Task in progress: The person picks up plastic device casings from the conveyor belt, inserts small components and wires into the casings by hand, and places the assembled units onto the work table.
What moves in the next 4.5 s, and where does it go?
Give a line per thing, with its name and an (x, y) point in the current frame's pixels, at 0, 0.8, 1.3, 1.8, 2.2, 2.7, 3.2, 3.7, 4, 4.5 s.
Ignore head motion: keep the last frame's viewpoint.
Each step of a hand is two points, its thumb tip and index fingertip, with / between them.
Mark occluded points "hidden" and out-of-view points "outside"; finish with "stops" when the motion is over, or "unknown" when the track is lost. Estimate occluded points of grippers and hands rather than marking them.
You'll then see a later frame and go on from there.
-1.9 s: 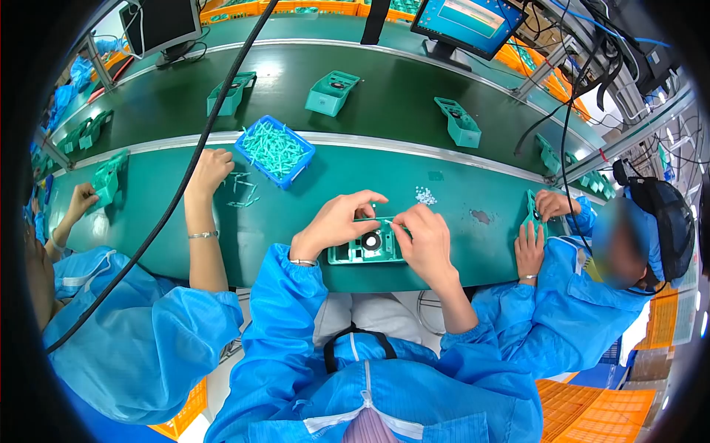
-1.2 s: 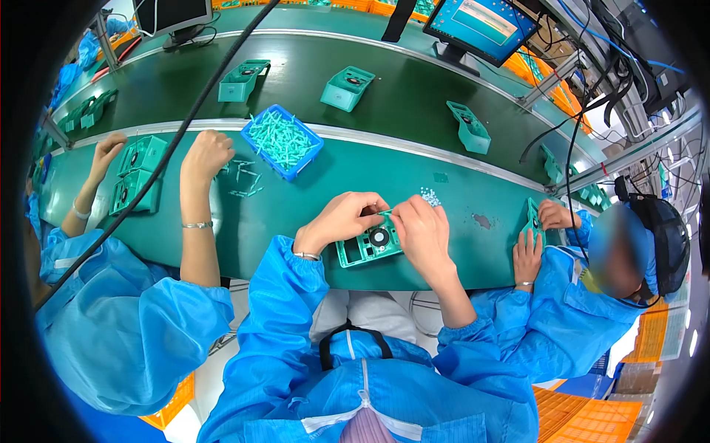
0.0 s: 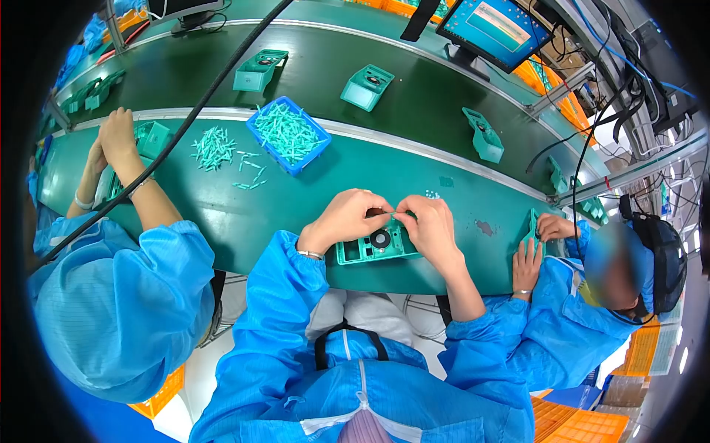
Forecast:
right hand: (397, 217)/(404, 214) (409, 223)/(413, 211) (410, 219)/(413, 209) (411, 216)/(413, 212) (412, 216)/(412, 211) (414, 216)/(412, 210) (413, 216)/(412, 210) (413, 216)/(411, 211) (414, 215)/(409, 208) (407, 217)/(404, 206)

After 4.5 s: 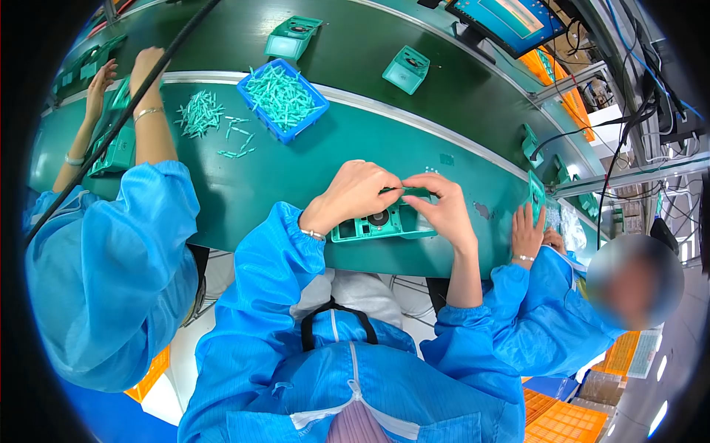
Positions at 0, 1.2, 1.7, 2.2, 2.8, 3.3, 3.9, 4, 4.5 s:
left hand: (397, 193)/(393, 191) (380, 195)/(385, 187) (381, 192)/(384, 186) unknown
right hand: (408, 195)/(405, 184) (405, 199)/(405, 190) (394, 192)/(393, 185) stops

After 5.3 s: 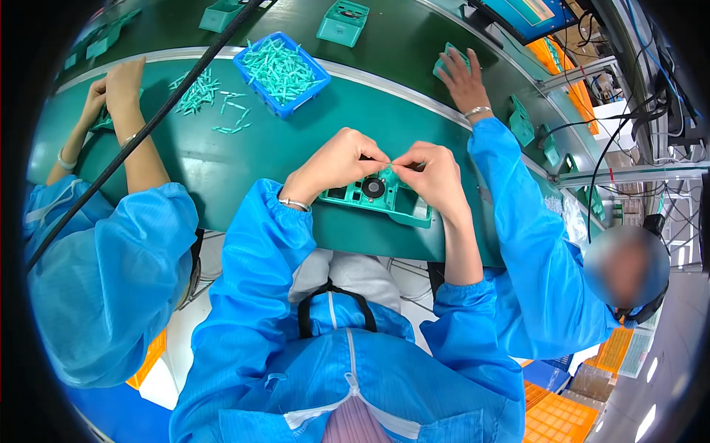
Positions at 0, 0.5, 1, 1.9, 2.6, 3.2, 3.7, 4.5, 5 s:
teal plastic casing with black fan: (376, 194) (375, 195) (375, 195) (383, 195) (467, 64) (497, 90) stops
left hand: (381, 169)/(387, 164) (381, 169)/(388, 165) (381, 171)/(388, 167) (386, 152)/(394, 144) (387, 141)/(376, 148) (384, 145)/(372, 149) (388, 130)/(376, 142) (393, 126)/(374, 135) (398, 131)/(379, 138)
right hand: (396, 170)/(396, 167) (397, 172)/(396, 167) (401, 180)/(397, 164) (409, 235)/(416, 226) (464, 76)/(471, 78) (360, 219)/(366, 221) (305, 389)/(299, 375) (408, 177)/(411, 177) (461, 129)/(458, 141)

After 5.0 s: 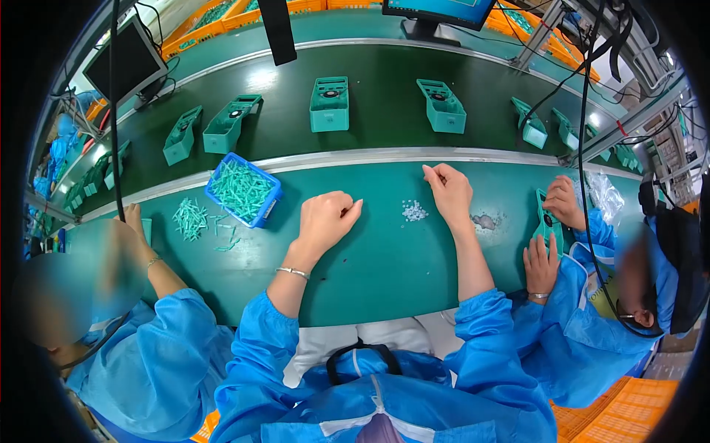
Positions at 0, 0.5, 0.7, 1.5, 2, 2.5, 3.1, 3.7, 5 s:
teal plastic casing with black fan: (230, 124) (230, 124) (230, 124) (230, 124) (230, 124) (230, 124) (230, 124) (255, 119) (334, 240)
left hand: (357, 202)/(342, 215) (361, 208)/(345, 218) (362, 209)/(346, 219) (361, 208)/(344, 219) (360, 208)/(344, 219) (360, 209)/(342, 219) (362, 209)/(343, 219) (290, 127)/(276, 111) (323, 299)/(325, 293)

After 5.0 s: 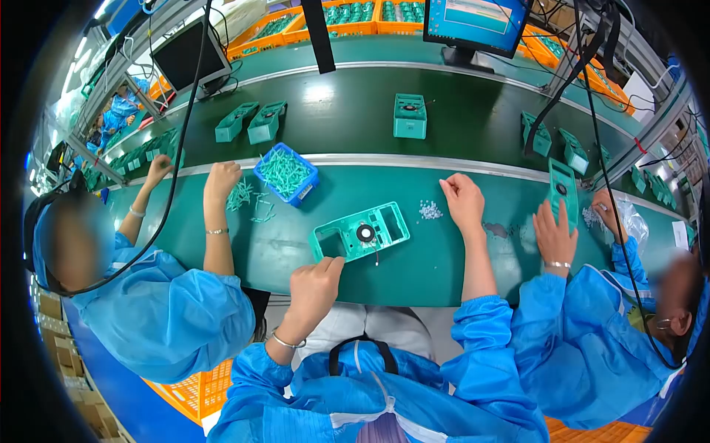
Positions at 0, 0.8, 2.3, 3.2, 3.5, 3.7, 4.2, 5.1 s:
left hand: (336, 271)/(338, 266) (329, 255)/(337, 246) (350, 205)/(358, 210) (349, 205)/(355, 209) (349, 205)/(354, 209) (347, 204)/(354, 209) (330, 207)/(332, 198) (355, 245)/(352, 239)
right hand: (442, 182)/(449, 189) (443, 183)/(449, 188) (439, 205)/(439, 204) (440, 201)/(440, 198) (438, 202)/(438, 199) (440, 202)/(440, 200) (441, 199)/(441, 198) (358, 232)/(357, 230)

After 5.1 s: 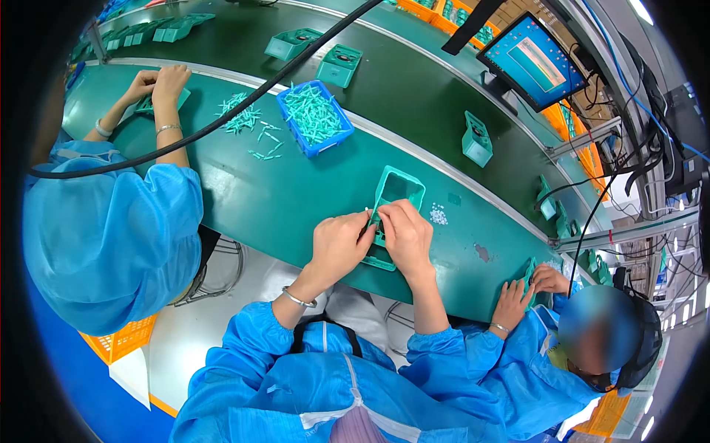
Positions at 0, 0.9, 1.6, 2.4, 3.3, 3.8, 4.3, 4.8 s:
teal plastic casing with black fan: (390, 216) (391, 213) (391, 219) (389, 219) (364, 243) (372, 247) (375, 259) (375, 260)
left hand: (375, 226)/(370, 219) (373, 225)/(369, 219) (371, 226)/(373, 212) (369, 227)/(369, 204) (360, 282)/(369, 253) (344, 265)/(371, 207) (353, 279)/(366, 224) (353, 278)/(364, 227)
right hand: (382, 214)/(384, 213) (384, 232)/(382, 219) (453, 229)/(454, 226) (450, 229)/(449, 225) (405, 259)/(406, 254) (404, 251)/(405, 248) (405, 252)/(406, 251) (402, 258)/(404, 251)

